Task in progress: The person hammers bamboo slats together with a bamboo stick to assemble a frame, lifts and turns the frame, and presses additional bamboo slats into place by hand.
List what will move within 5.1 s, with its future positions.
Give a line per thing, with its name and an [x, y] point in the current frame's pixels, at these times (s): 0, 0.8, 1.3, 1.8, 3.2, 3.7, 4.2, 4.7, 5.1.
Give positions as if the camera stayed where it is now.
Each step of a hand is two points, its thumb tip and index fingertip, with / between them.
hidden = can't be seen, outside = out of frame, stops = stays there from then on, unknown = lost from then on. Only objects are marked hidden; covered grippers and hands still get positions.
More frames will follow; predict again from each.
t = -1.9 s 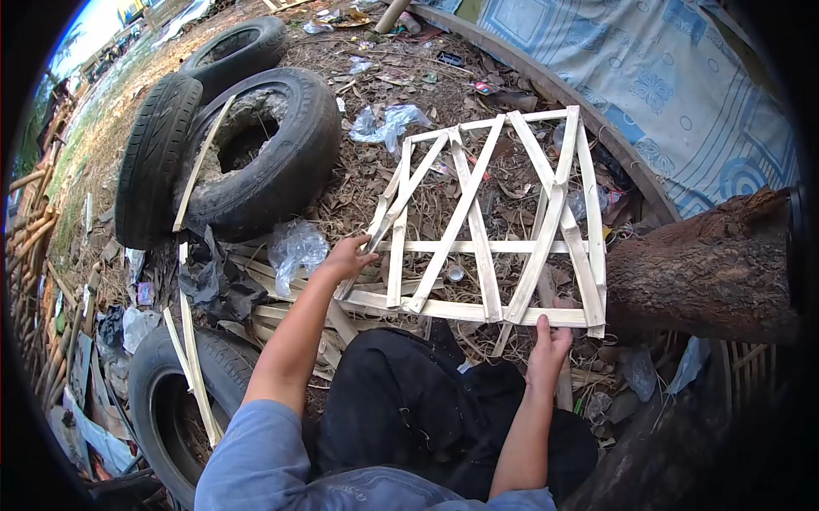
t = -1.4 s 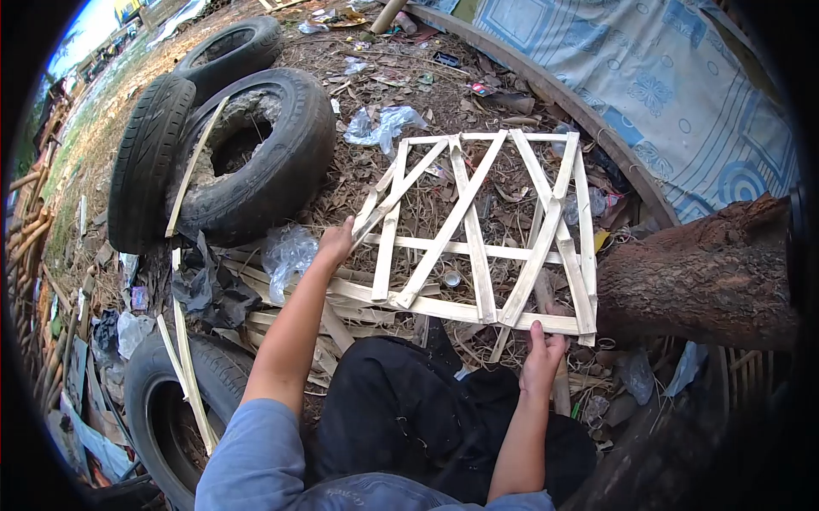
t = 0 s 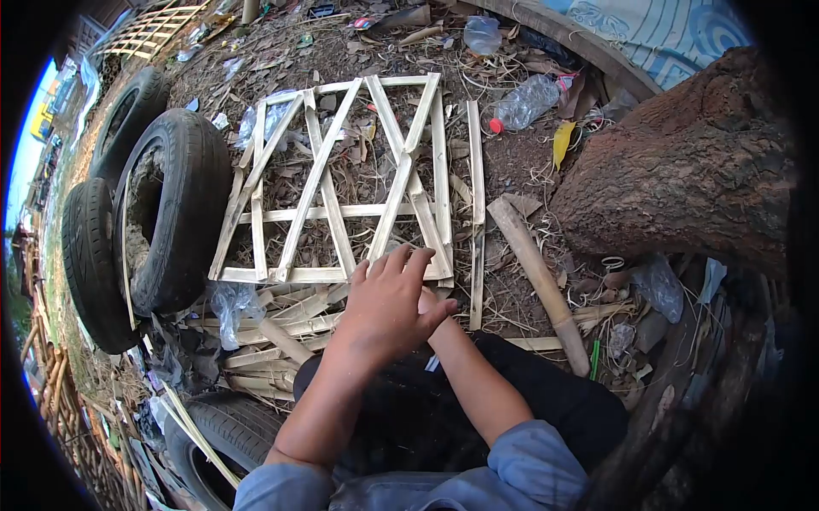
bamboo lattice frame: [335, 185] [334, 183] [332, 179] [337, 187] [320, 181] [322, 183] [343, 185] [362, 185] [361, 185]
flat bamboo slat with dark patch: [479, 215] [469, 188] [451, 163] [387, 151] [361, 173] [347, 167] [368, 167] stops
left hand: [448, 307]/[425, 251] [451, 254]/[411, 216] [460, 267]/[390, 201] [459, 276]/[398, 217] [482, 249]/[432, 193] [481, 249]/[427, 193] [471, 262]/[424, 212] [476, 273]/[432, 224] [480, 274]/[440, 223]
right hand: [400, 271]/[391, 281] [474, 279]/[491, 262] [502, 243]/[508, 221] [482, 174]/[478, 156] [491, 176]/[495, 163] [434, 173]/[438, 160] [473, 171]/[476, 155] [472, 174]/[476, 149] [473, 176]/[479, 144]

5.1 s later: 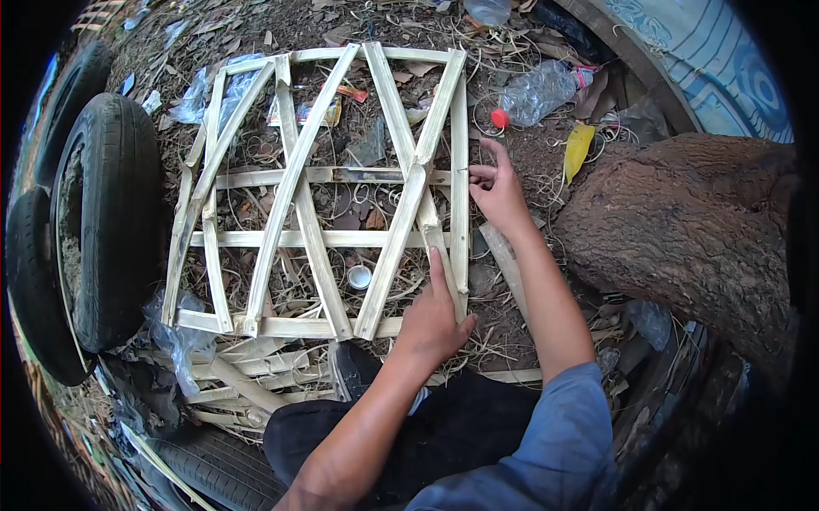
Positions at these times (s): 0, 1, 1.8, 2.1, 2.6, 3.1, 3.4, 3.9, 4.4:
thick bamboo stick: [517, 291] [517, 291] [517, 291] [517, 291] [517, 291] [531, 305] [527, 305] [541, 276] [531, 272]
left hand: [473, 318]/[425, 251] [457, 331]/[426, 255] [461, 325]/[421, 259] [460, 284]/[442, 241] [450, 178]/[446, 153] [447, 183]/[447, 160] [453, 185]/[450, 171] [449, 187]/[445, 166] [457, 183]/[443, 171]
right hand: [468, 185]/[481, 144] [462, 178]/[466, 169] [459, 178]/[461, 180] [460, 179]/[459, 177] [505, 229]/[510, 204] [542, 355]/[560, 327] [539, 355]/[557, 337] [548, 339]/[565, 316] [540, 334]/[552, 313]

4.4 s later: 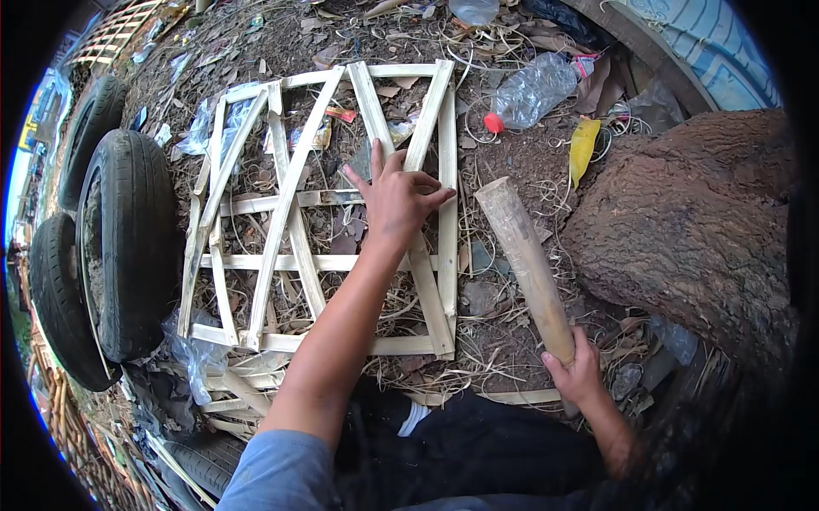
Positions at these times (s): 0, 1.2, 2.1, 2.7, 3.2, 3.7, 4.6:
thick bamboo stick: [537, 287] [518, 269] [516, 265] [515, 264] [519, 255] [508, 271] [512, 261]
right hand: [544, 356]/[560, 333] [531, 335]/[548, 302] [531, 334]/[549, 299] [528, 348]/[547, 302] [533, 343]/[557, 292] [532, 342]/[550, 291] [526, 346]/[550, 297]

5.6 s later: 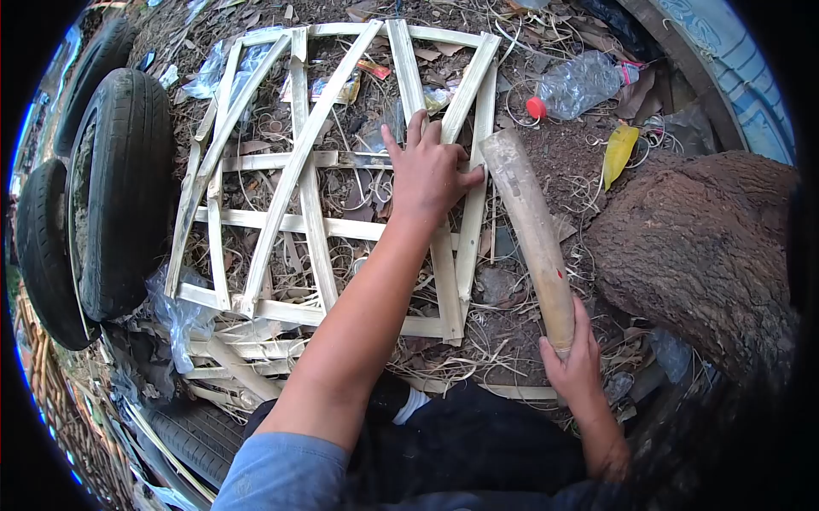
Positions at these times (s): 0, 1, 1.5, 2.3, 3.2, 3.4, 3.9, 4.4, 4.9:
flat bamboo slat with dark patch: [338, 158] [338, 158] [338, 158] [338, 158] [338, 158] [338, 158] [338, 158] [321, 162] [339, 174]
thick bamboo stick: [540, 253] [539, 258] [552, 246] [547, 247] [566, 233] [568, 243] [558, 247] [583, 267] [612, 272]
left hand: [476, 175]/[460, 161] [475, 177]/[459, 160] [472, 172]/[457, 157] [474, 169]/[458, 155] [471, 172]/[458, 158] [473, 169]/[457, 155] [473, 174]/[456, 157] [419, 156]/[394, 125] [450, 197]/[402, 163]
right hand: [545, 341]/[574, 295] [543, 342]/[574, 297] [533, 348]/[566, 302] [537, 344]/[569, 298] [538, 349]/[573, 305] [538, 346]/[569, 304] [538, 351]/[570, 308] [571, 349]/[598, 310] [595, 354]/[622, 316]

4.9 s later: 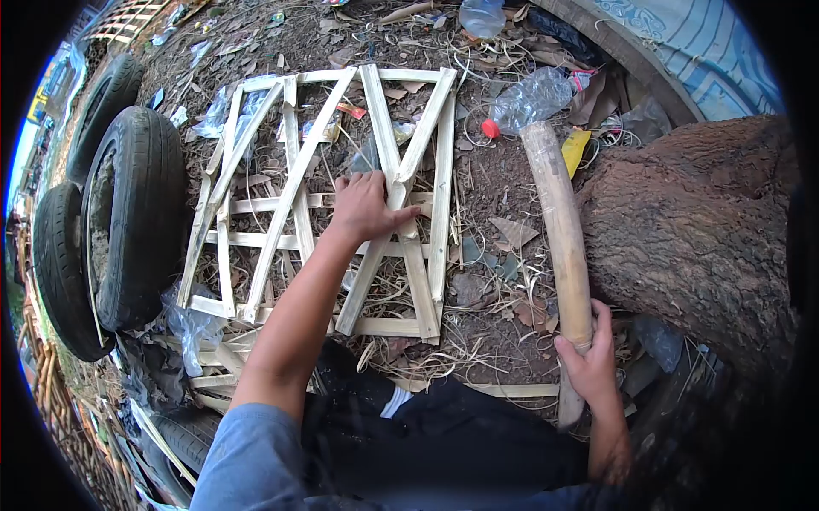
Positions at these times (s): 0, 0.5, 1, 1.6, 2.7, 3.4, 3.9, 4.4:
bamboo lattice frame: [320, 204] [363, 165] [359, 173] stops
flat bamboo slat with dark patch: [326, 201] [368, 158] [371, 165] [371, 168] [371, 168] [388, 175] [388, 145] [383, 144]
thick bamboo stick: [567, 262] [583, 258] [579, 253] [591, 239] [596, 246] [581, 249] [577, 251] [585, 249]
left hand: [417, 213]/[378, 188] [460, 176]/[427, 144] [446, 184]/[420, 161] [511, 125]/[506, 112] [443, 221]/[419, 160] [390, 186]/[395, 165] [394, 158]/[390, 133] [456, 234]/[418, 183]
right hand: [559, 339]/[584, 302] [570, 338]/[594, 302] [573, 340]/[601, 299] [575, 342]/[608, 299] [577, 347]/[608, 303] [569, 342]/[597, 300] [565, 336]/[593, 295] [564, 334]/[595, 293]

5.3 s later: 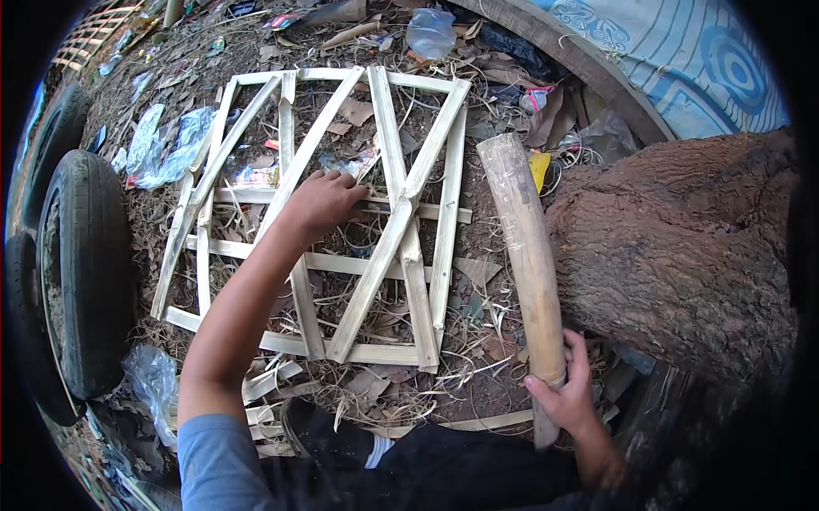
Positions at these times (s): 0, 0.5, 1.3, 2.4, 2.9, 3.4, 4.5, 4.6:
flat bamboo slat with dark patch: [343, 202] [291, 201] [272, 195] [289, 195] [275, 192] [315, 197] stops
thick bamboo stick: [535, 281] [532, 274] [495, 290] [480, 306] stops
left hand: [359, 213]/[358, 194] [289, 181]/[280, 154] [196, 195]/[181, 197] [195, 203]/[184, 194] [196, 202]/[184, 191] [190, 201]/[181, 189] [437, 220]/[433, 184] [416, 210]/[404, 173]
right hand: [527, 380]/[555, 332] [499, 387]/[536, 327] [510, 335]/[531, 299] [465, 225]/[465, 210] [458, 224]/[461, 206] [456, 223]/[458, 208] [466, 349]/[492, 302] [454, 313]/[485, 255]

